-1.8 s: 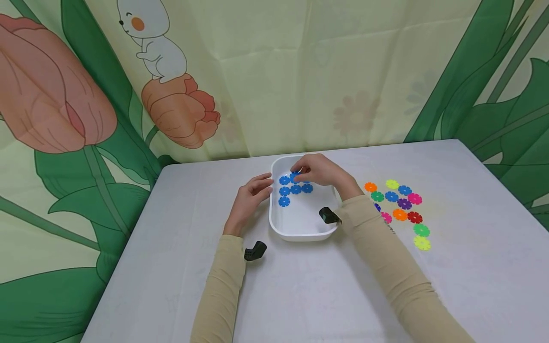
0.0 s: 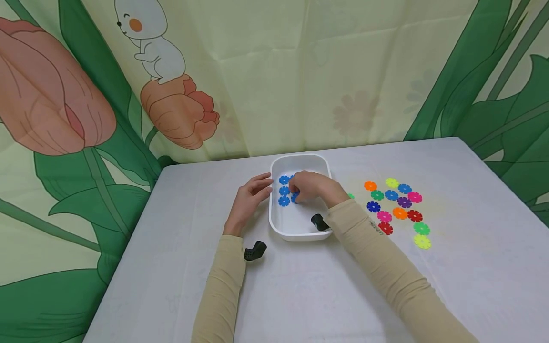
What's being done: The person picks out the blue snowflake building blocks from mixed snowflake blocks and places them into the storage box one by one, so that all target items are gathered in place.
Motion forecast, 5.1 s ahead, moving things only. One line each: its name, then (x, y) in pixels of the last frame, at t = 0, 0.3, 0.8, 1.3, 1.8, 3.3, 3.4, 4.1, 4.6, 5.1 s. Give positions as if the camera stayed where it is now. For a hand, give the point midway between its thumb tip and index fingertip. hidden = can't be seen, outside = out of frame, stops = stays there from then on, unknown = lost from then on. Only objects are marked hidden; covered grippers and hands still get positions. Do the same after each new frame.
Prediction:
right hand: (297, 198) (298, 199) (299, 199) (298, 199) (295, 191) (376, 171) (380, 173) (392, 187) (393, 196) (394, 197)

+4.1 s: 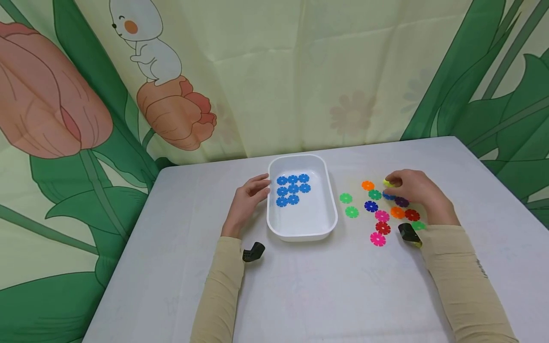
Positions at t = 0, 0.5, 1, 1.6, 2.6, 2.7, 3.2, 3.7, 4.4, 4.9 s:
blue snowflake block: (389, 195) (389, 193) (389, 193) (390, 193) (385, 183) (381, 181) (371, 175) (348, 165) (318, 164) (306, 170)
right hand: (389, 187) (390, 196) (391, 196) (391, 197) (386, 186) (382, 184) (371, 178) (349, 168) (320, 167) (307, 173)

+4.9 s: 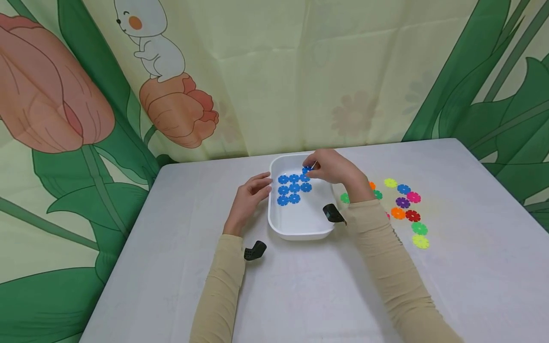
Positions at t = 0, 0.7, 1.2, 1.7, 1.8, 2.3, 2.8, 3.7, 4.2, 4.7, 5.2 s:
blue snowflake block: (308, 170) (305, 180) (304, 185) (304, 190) (304, 192) (303, 195) (304, 196) stops
right hand: (309, 173) (305, 184) (304, 190) (306, 194) (307, 195) (306, 197) (308, 197) (309, 198) (309, 198) (307, 196) (311, 175)

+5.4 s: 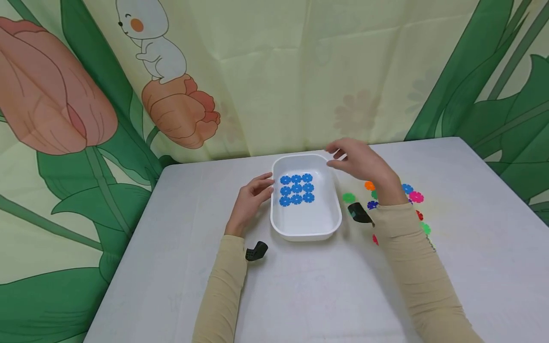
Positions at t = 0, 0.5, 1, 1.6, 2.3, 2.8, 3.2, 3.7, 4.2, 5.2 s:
blue snowflake block: (407, 189) (407, 189) (407, 189) (405, 186) (402, 185) (402, 185) (403, 185) (403, 179) (393, 173) (344, 176)
right hand: (332, 159) (401, 162) (418, 175) (409, 189) (404, 187) (404, 187) (404, 188) (403, 182) (394, 176) (347, 179)

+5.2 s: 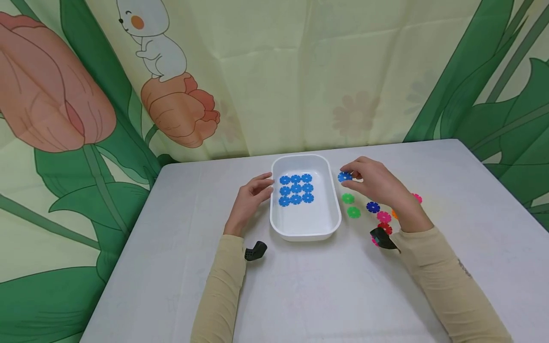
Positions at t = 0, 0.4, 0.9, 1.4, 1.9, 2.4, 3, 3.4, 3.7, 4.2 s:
blue snowflake block: (345, 176) (330, 171) (307, 166) (293, 172) (287, 183) (284, 199) (282, 207) stops
right hand: (346, 179) (332, 175) (308, 169) (294, 174) (288, 185) (286, 202) (283, 209) stops

